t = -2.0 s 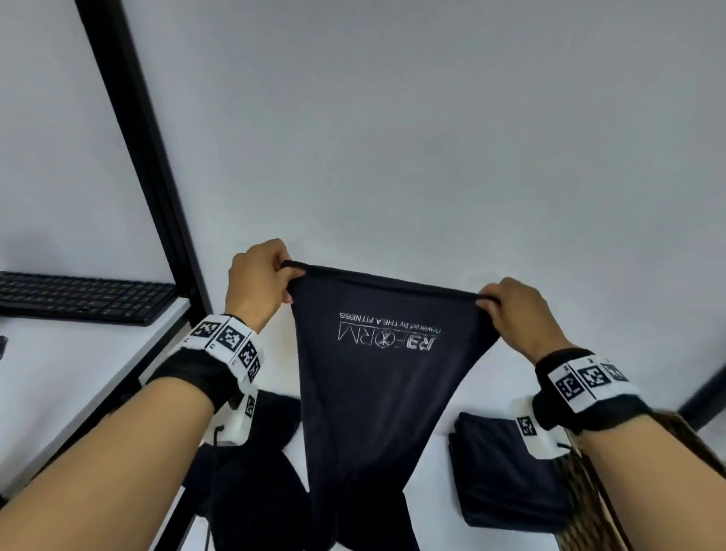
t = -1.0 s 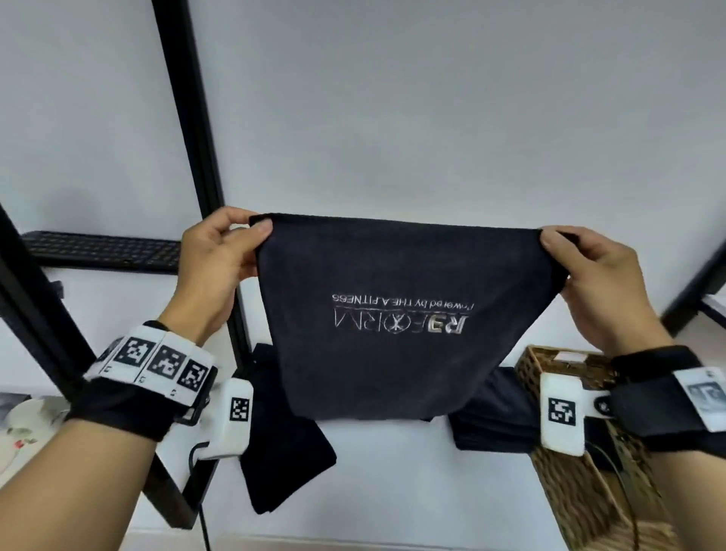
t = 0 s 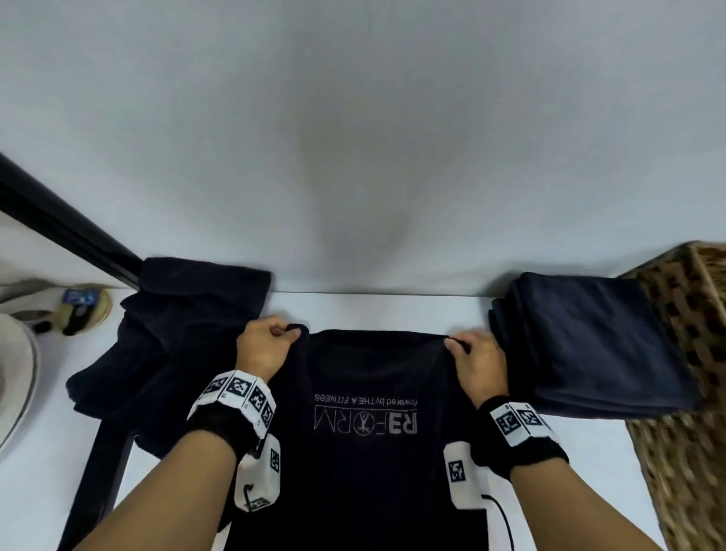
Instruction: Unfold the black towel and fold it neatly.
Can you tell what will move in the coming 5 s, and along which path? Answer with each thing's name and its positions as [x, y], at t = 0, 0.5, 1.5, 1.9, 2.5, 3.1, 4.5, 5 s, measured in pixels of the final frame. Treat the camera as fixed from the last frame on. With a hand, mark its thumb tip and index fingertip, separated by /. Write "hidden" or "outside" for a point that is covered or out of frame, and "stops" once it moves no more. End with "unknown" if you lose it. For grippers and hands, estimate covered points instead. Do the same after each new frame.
black towel with white logo: [365, 443] [368, 465] hidden hidden [398, 541] [393, 417] [418, 383] [434, 353]
left hand: [297, 332]/[294, 337] [301, 362]/[302, 364] outside [59, 291]/[109, 299] [236, 425]/[260, 424] [371, 418]/[371, 378] [371, 324]/[361, 345] [387, 310]/[374, 307]
right hand: [448, 341]/[449, 343] [465, 342]/[464, 341] outside outside [546, 467]/[542, 477] [464, 422]/[453, 391] [464, 361]/[462, 362] [463, 326]/[486, 325]

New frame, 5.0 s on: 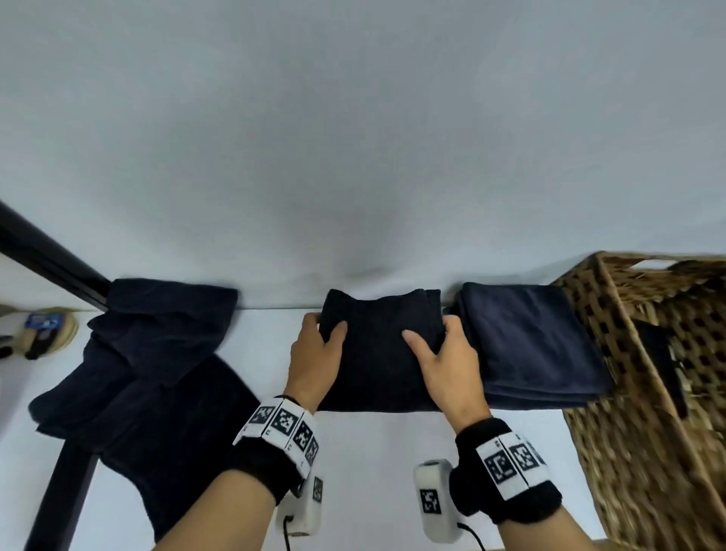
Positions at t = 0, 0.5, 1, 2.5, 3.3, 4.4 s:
black towel with white logo: [380, 352] [532, 335] [559, 338] hidden hidden hidden
black towel with white logo: [142, 352] [142, 352] [142, 352] [155, 489] [369, 342] [358, 296]
left hand: [343, 318]/[333, 316] [530, 333]/[498, 286] [388, 352]/[376, 328] outside unknown
right hand: [410, 329]/[430, 328] [562, 300]/[585, 276] [469, 320]/[459, 304] [152, 363]/[78, 374] unknown

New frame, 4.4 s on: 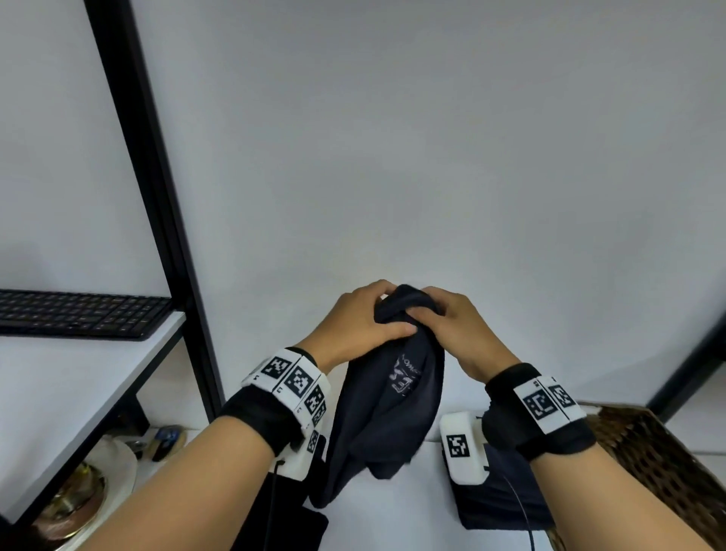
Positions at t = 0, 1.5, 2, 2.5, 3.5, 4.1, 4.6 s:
black towel with white logo: [386, 398] [407, 309] [374, 522] [372, 544] [360, 531] [358, 448] [354, 496]
left hand: [410, 321]/[406, 304] [248, 170]/[253, 187] [297, 416]/[296, 428] [331, 443]/[328, 450] [314, 443]/[313, 441] [278, 405]/[270, 403] [270, 391]/[272, 391]
right hand: [411, 306]/[404, 307] [609, 206]/[603, 209] [472, 447]/[466, 447] [430, 470]/[428, 468] [402, 467]/[405, 465] [448, 453]/[452, 448] [462, 480]/[467, 472]

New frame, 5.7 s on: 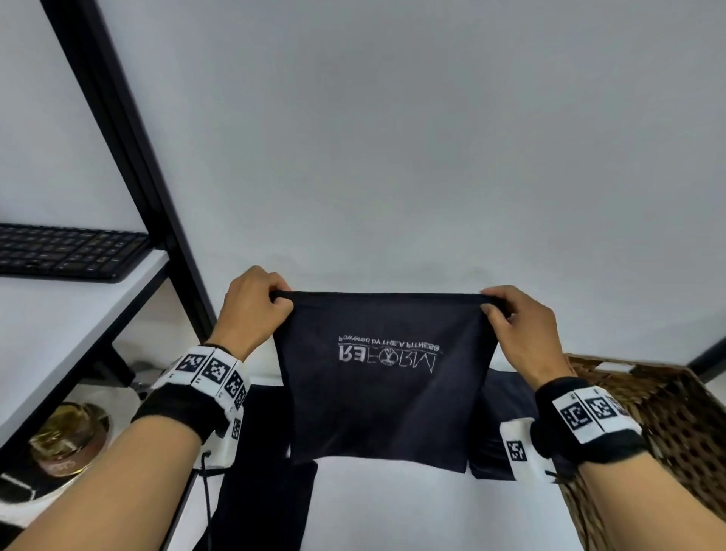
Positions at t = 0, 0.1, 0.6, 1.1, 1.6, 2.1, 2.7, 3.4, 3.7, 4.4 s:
black towel with white logo: [386, 377] [386, 358] [375, 462] [383, 479] [387, 473] [388, 495] [396, 441] [466, 376] [526, 397] [523, 418]
left hand: [279, 301]/[290, 294] [276, 297]/[289, 298] [270, 435]/[285, 437] [334, 418]/[335, 402] [348, 465]/[350, 447] [350, 526]/[347, 501] [369, 396]/[361, 406] [433, 345]/[419, 336] [511, 375]/[481, 342] [376, 419]/[368, 410]
right hand: [487, 308]/[483, 293] [496, 308]/[487, 303] [484, 474]/[474, 472] [458, 476]/[450, 456] [432, 497]/[442, 487] outside/[424, 521] [429, 423]/[436, 438] [491, 359]/[506, 359] [546, 373]/[565, 362] [403, 395]/[395, 387]

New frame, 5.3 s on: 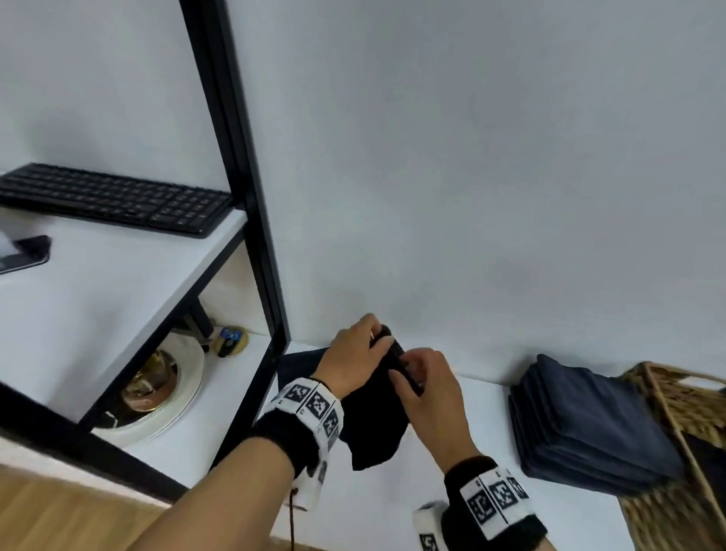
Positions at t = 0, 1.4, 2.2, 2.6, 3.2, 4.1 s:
black towel with white logo: [374, 409] [462, 369] [480, 352] [417, 401] [430, 416] [484, 306]
left hand: [391, 336]/[379, 340] [436, 272]/[447, 277] [412, 318]/[441, 304] [473, 252]/[497, 248] [500, 268]/[480, 248] [380, 127]/[379, 131]
right hand: [390, 375]/[402, 358] [514, 305]/[537, 335] [552, 271]/[570, 304] [465, 291]/[467, 272] [477, 246]/[477, 216] [700, 120]/[696, 118]

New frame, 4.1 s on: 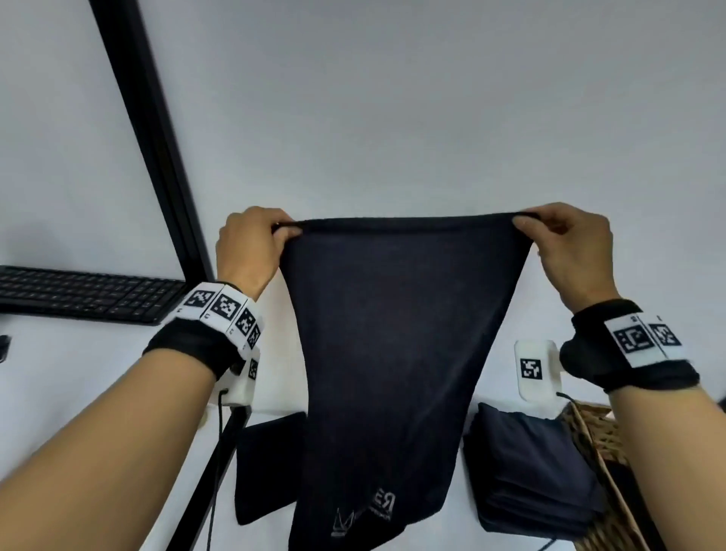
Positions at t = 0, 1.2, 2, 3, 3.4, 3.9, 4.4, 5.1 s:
black towel with white logo: [391, 369] outside outside [378, 456] [380, 488] [382, 461] outside outside
left hand: [299, 233]/[300, 235] [303, 450]/[302, 452] [325, 469]/[324, 470] [274, 423]/[276, 427] [248, 403]/[259, 396] [263, 411]/[274, 407] [271, 547]/[286, 544] outside/[363, 543]
right hand: [516, 223]/[515, 222] [490, 485]/[486, 486] [443, 482]/[444, 483] [489, 441]/[490, 451] [536, 429]/[542, 425] [513, 439]/[504, 432] outside [440, 538]/[441, 529]

